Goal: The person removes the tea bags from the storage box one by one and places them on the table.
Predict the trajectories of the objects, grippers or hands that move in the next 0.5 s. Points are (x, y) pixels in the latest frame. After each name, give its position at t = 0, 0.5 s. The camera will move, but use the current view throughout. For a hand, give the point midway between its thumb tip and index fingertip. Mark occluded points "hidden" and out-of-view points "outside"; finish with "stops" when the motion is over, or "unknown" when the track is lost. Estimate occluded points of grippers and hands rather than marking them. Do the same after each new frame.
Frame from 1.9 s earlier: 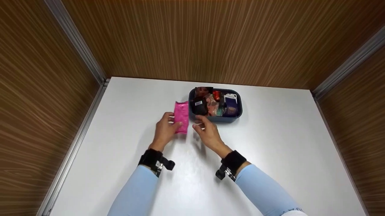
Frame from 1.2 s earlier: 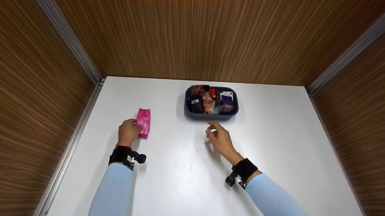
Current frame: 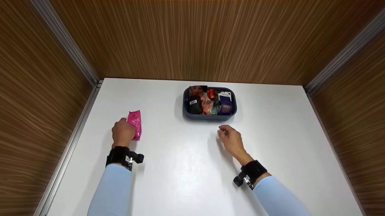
left hand: (133, 121) (190, 106)
right hand: (223, 128) (234, 105)

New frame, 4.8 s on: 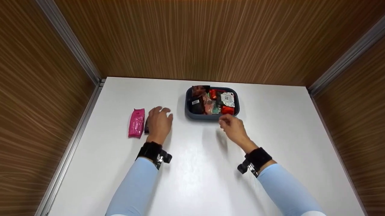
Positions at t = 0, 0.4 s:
left hand: (174, 112) (200, 106)
right hand: (222, 119) (218, 108)

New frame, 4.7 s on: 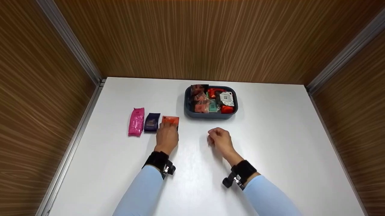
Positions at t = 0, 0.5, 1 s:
left hand: (179, 127) (196, 110) (207, 103)
right hand: (212, 131) (216, 111) (213, 102)

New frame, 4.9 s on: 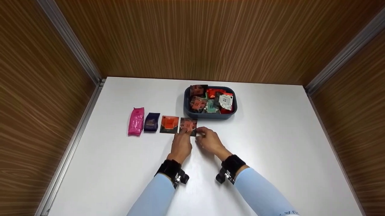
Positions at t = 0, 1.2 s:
left hand: (193, 135) (199, 104)
right hand: (200, 132) (212, 104)

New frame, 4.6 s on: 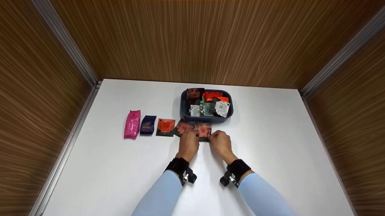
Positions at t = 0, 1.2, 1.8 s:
left hand: (201, 134) (194, 132) (204, 113)
right hand: (213, 136) (215, 135) (228, 106)

